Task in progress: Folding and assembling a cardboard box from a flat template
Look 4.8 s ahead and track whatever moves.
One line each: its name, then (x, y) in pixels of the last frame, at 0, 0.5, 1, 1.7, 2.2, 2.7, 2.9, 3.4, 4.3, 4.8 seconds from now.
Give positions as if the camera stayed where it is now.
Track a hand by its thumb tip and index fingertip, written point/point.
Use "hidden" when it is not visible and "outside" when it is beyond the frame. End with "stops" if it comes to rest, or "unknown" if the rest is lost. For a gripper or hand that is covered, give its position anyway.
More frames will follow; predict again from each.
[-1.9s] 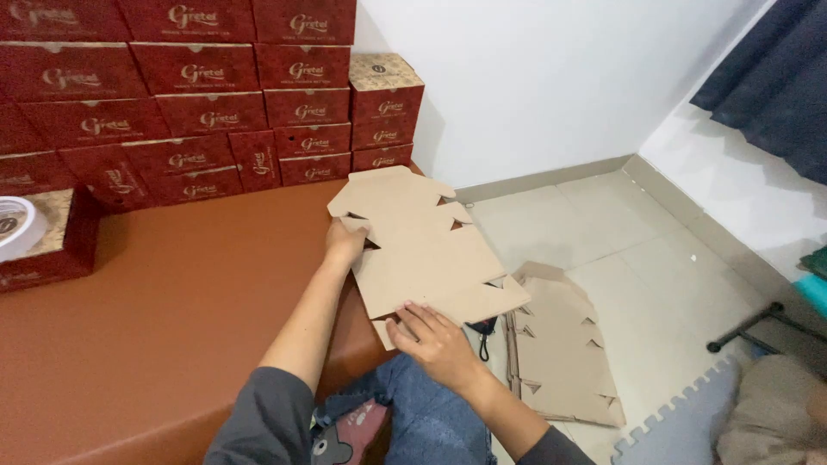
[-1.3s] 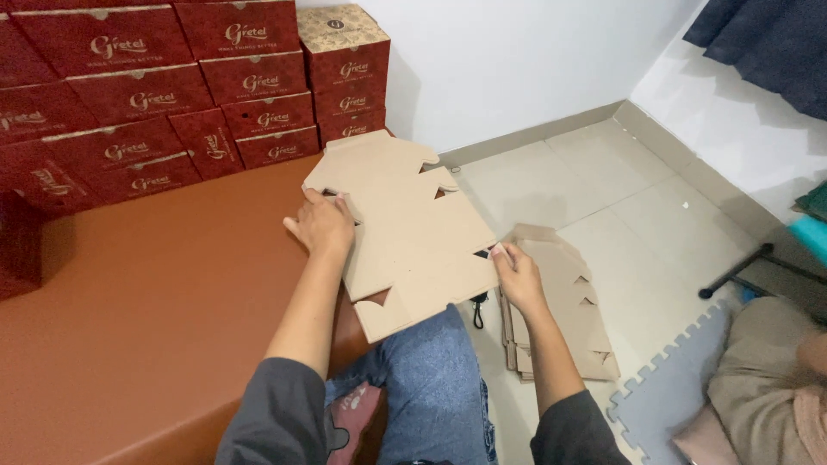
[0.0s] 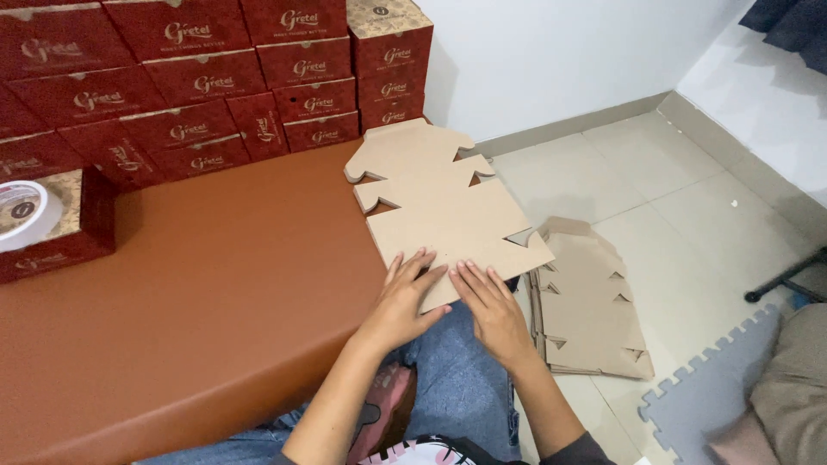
cardboard box template with red printed side: (439, 213) (435, 216) (388, 224) (227, 285) (212, 277) (223, 278) (226, 279) (228, 303) (240, 305) (254, 299)
left hand: (447, 315)/(446, 271) (434, 322)/(433, 287) (356, 320)/(375, 301) (163, 432)/(174, 406) (158, 362)/(139, 365) (163, 376)/(173, 344) (165, 375)/(171, 342) (213, 428)/(175, 366) (153, 340)/(135, 355) (154, 340)/(156, 313)
right hand: (466, 296)/(448, 269) (474, 304)/(462, 294) (469, 277)/(451, 264) (338, 353)/(315, 342) (293, 296)/(291, 269) (187, 418)/(197, 344) (183, 420)/(184, 357) (297, 380)/(301, 306) (322, 287)/(321, 251) (185, 390)/(197, 324)

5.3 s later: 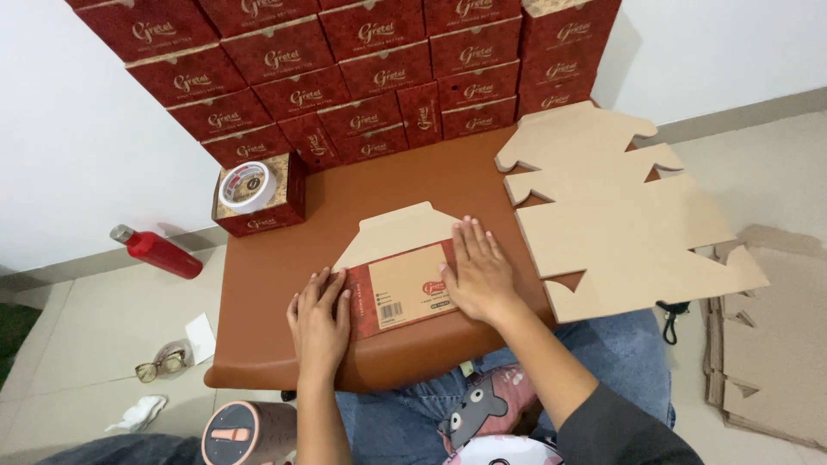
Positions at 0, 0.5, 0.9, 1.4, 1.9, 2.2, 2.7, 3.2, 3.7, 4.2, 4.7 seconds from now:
cardboard box template with red printed side: (408, 276) (400, 290) (377, 252) (402, 287) (399, 280) (403, 282) (408, 277) (400, 279) (400, 283) (408, 284) (394, 281)
left hand: (346, 294)/(347, 273) (357, 300)/(327, 263) (325, 270)/(285, 211) (350, 333)/(357, 322) (347, 282)/(326, 279) (331, 285)/(321, 283) (327, 285)/(320, 284) (359, 276)/(332, 238) (374, 275)/(371, 251) (369, 273)/(361, 249) (356, 258)/(349, 225)
right hand: (443, 267)/(458, 230) (445, 266)/(459, 219) (445, 234)/(433, 218) (473, 297)/(458, 289) (442, 268)/(435, 244) (429, 298)/(433, 259) (348, 329)/(351, 280) (435, 265)/(432, 224) (427, 262)/(412, 237) (394, 275)/(375, 244) (429, 302)/(420, 269)

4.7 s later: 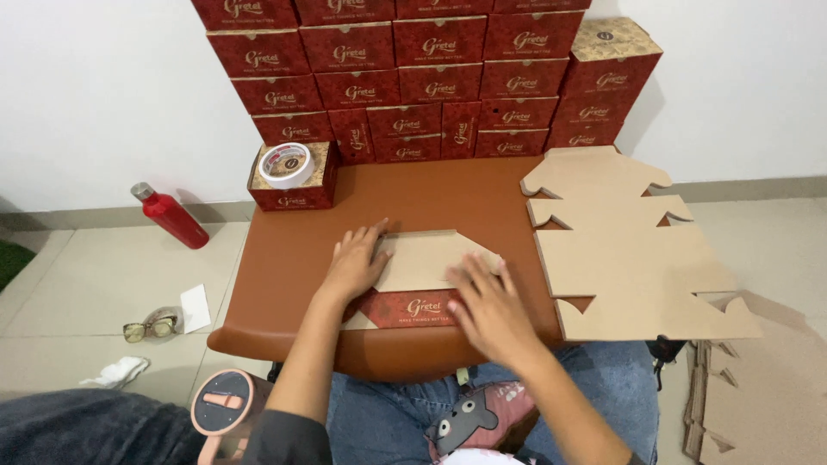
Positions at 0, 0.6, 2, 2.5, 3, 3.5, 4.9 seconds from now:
cardboard box template with red printed side: (421, 280) (416, 284) (417, 287) (435, 279) (441, 277) (442, 277) (424, 285)
left hand: (387, 253)/(385, 221) (329, 276)/(326, 278) (340, 320)/(309, 296) (436, 337)/(399, 285) (409, 264)/(387, 233) (409, 254)/(389, 225) (328, 326)/(321, 313)
right hand: (454, 304)/(450, 272) (454, 322)/(452, 294) (385, 341)/(382, 307) (454, 268)/(449, 246) (429, 308)/(425, 275) (428, 307)/(421, 277) (540, 329)/(518, 302)

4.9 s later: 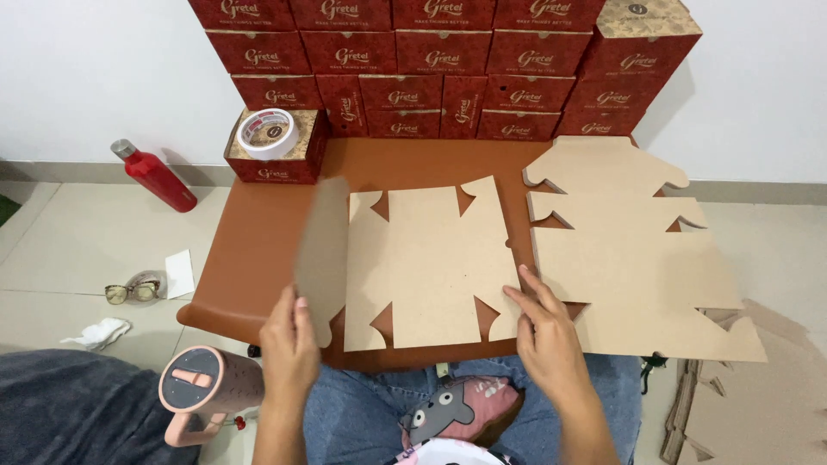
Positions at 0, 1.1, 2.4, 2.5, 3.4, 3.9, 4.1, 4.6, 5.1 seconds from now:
cardboard box template with red printed side: (407, 267) (381, 251) (384, 242) (385, 243) (386, 248) (390, 251) (389, 250) (387, 250) (386, 244)
left hand: (301, 305)/(295, 289) (457, 319)/(460, 288) (392, 282)/(397, 267) (384, 281)/(398, 267) (346, 315)/(366, 293) (362, 291)/(354, 272) (364, 292)/(358, 263) (318, 391)/(320, 313) (311, 313)/(312, 297)
right hand: (527, 323)/(507, 292) (484, 309)/(486, 287) (449, 329)/(451, 287) (438, 326)/(439, 283) (428, 309)/(422, 285) (414, 326)/(405, 288) (398, 332)/(391, 291) (374, 338)/(366, 299) (364, 339)/(344, 303)

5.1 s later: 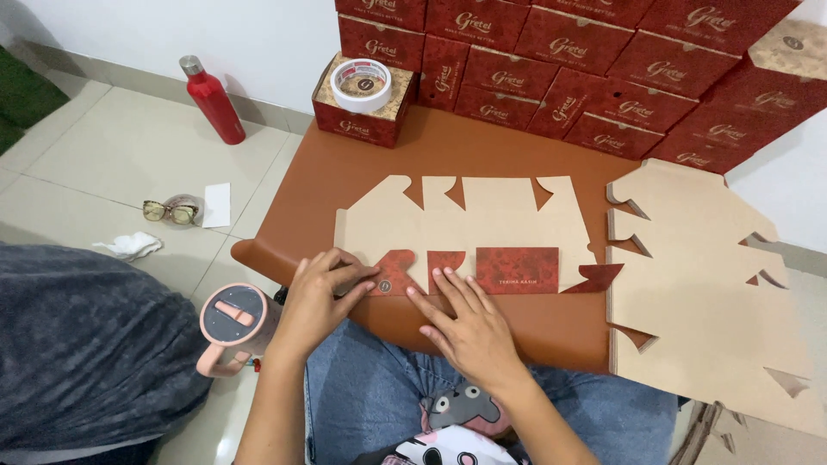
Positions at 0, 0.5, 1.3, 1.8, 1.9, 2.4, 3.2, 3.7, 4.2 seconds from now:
cardboard box template with red printed side: (465, 236) (466, 239) (410, 286) (442, 261) (442, 259) (439, 258) (437, 260) (435, 250) (433, 246)
left hand: (373, 289)/(375, 273) (340, 278)/(369, 275) (359, 330)/(368, 316) (442, 292)/(442, 271) (439, 295)/(444, 275) (482, 303)/(501, 288) (468, 359)/(489, 281) (458, 266)/(443, 264) (454, 266)/(453, 245)
right hand: (421, 328)/(409, 288) (365, 298)/(362, 279) (553, 333)/(530, 309) (546, 349)/(542, 304) (527, 347)/(531, 299) (529, 283)/(547, 250) (542, 323)/(551, 293) (489, 333)/(490, 290) (462, 317)/(458, 276)

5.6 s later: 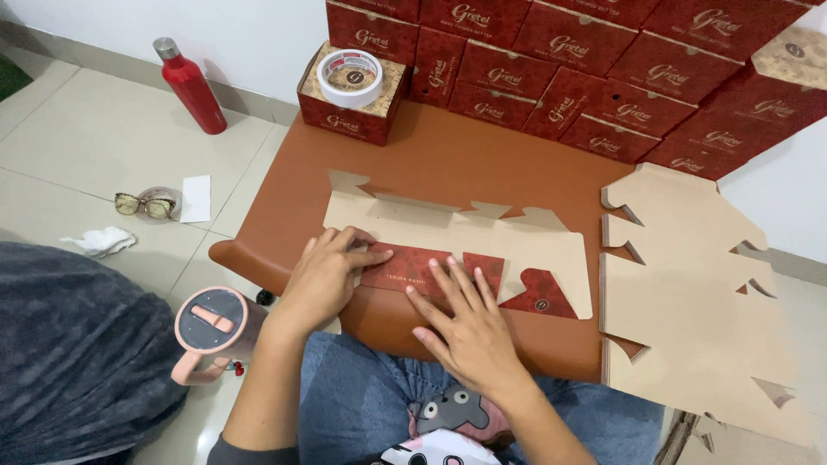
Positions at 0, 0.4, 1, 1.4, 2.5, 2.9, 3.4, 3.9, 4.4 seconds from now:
cardboard box template with red printed side: (446, 258) (448, 256) (452, 254) (450, 254) (473, 254) (502, 264) (486, 262) (437, 261) (417, 272)
left hand: (351, 273)/(386, 255) (296, 277)/(334, 259) (328, 266)/(312, 265) (307, 256)/(319, 252) (407, 307)/(444, 260) (462, 289)/(464, 286) (487, 313)/(480, 309) (484, 307)/(477, 307) (474, 314)/(475, 318)
right hand: (415, 330)/(409, 288) (374, 316)/(359, 280) (373, 324)/(357, 281) (330, 315)/(316, 278) (528, 356)/(527, 330) (559, 363)/(604, 311) (542, 410)/(552, 382) (538, 350)/(542, 339) (523, 336)/(519, 319)

